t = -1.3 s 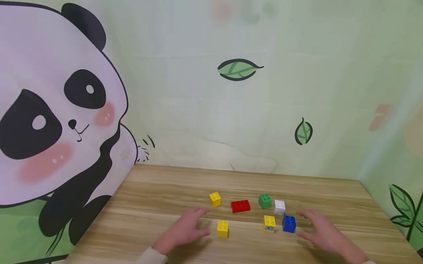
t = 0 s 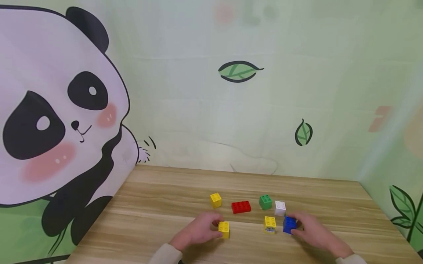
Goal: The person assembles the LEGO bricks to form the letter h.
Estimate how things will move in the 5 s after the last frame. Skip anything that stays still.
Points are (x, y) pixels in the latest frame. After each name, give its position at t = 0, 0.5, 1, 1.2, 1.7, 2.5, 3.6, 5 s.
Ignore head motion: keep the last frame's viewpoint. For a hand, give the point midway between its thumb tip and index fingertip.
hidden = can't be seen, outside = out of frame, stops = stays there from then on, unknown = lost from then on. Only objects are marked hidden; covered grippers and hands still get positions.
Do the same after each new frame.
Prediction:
blue square brick: (290, 225) (289, 221) (280, 217) (276, 217) (263, 217) (243, 220) (230, 222) (229, 217)
right hand: (280, 217) (280, 212) (272, 209) (267, 210) (256, 209) (236, 212) (225, 213) (224, 208)

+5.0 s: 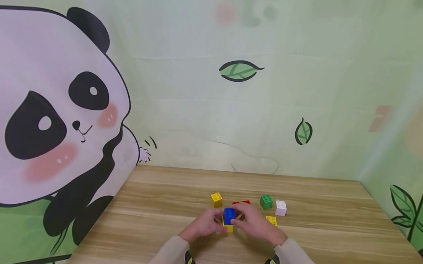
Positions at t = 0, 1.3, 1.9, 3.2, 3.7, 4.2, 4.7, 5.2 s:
left hand: (224, 218) (225, 217) (224, 218) (225, 215) (224, 214) (225, 213) (223, 213) (214, 206)
right hand: (225, 208) (223, 207) (224, 208) (223, 207) (223, 205) (223, 205) (224, 204) (233, 204)

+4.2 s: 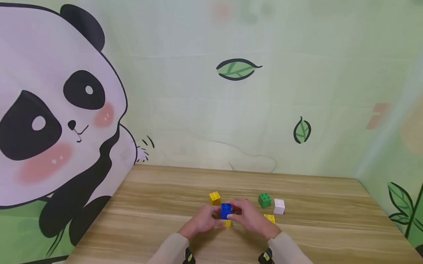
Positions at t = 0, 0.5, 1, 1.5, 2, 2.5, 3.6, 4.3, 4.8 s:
plain yellow square brick: (215, 198) (215, 198) (215, 198) (215, 198) (215, 198) (215, 198) (209, 207) (208, 213) (217, 217)
left hand: (223, 212) (222, 212) (213, 205) (208, 196) (210, 192) (212, 193) (208, 201) (208, 206) (216, 210)
right hand: (221, 204) (222, 203) (231, 203) (251, 205) (262, 212) (263, 215) (263, 217) stops

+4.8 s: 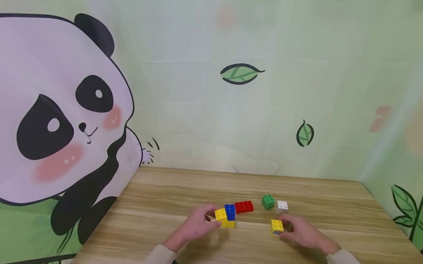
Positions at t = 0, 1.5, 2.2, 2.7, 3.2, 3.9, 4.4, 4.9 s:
plain yellow square brick: (221, 217) (266, 222) (272, 220) (273, 221) (276, 220) (279, 218) stops
left hand: (219, 211) (261, 214) (266, 213) (268, 214) (270, 212) stops

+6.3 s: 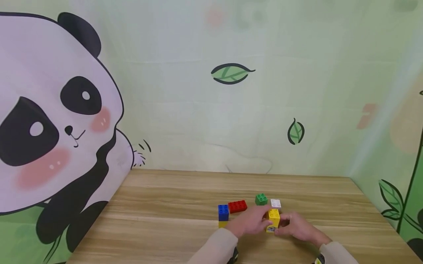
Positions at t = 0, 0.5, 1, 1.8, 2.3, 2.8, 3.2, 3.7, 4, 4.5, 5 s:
left hand: (267, 210) (266, 210) (268, 210) (268, 208) (264, 205) (248, 198) (230, 197) (224, 203) (223, 206) (221, 207) (219, 209)
right hand: (266, 221) (266, 220) (267, 219) (268, 218) (269, 217) (273, 210) (273, 203) (260, 200) (250, 202) (237, 202) (231, 199)

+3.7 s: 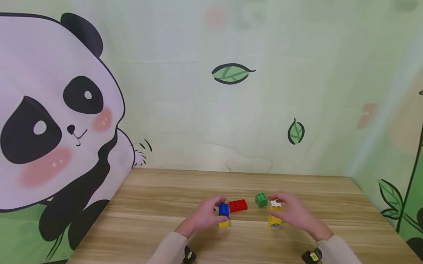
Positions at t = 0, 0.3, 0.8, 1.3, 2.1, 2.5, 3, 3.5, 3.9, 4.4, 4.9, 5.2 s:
blue square brick: (224, 210) (224, 211) (222, 212) (221, 213) (221, 214) (221, 215) (220, 215) (220, 217) (220, 217) (221, 219) (222, 221) (223, 223)
plain yellow square brick: (224, 224) (224, 223) (222, 224) (221, 225) (221, 226) (221, 227) (220, 229) (220, 229) (220, 230) (221, 232) stops
red rectangular brick: (238, 205) (238, 205) (238, 205) (238, 205) (237, 206) (234, 208) (233, 209) (235, 208) (238, 204) (236, 208) (233, 212) (231, 213)
left hand: (225, 202) (224, 205) (221, 206) (220, 208) (219, 209) (219, 210) (219, 211) (218, 212) (218, 213) (219, 214) (221, 216) (222, 217)
right hand: (260, 200) (251, 201) (237, 201) (231, 199) (230, 200) (229, 200) (228, 202) (230, 201) (233, 197) (231, 200) (226, 205) (225, 206)

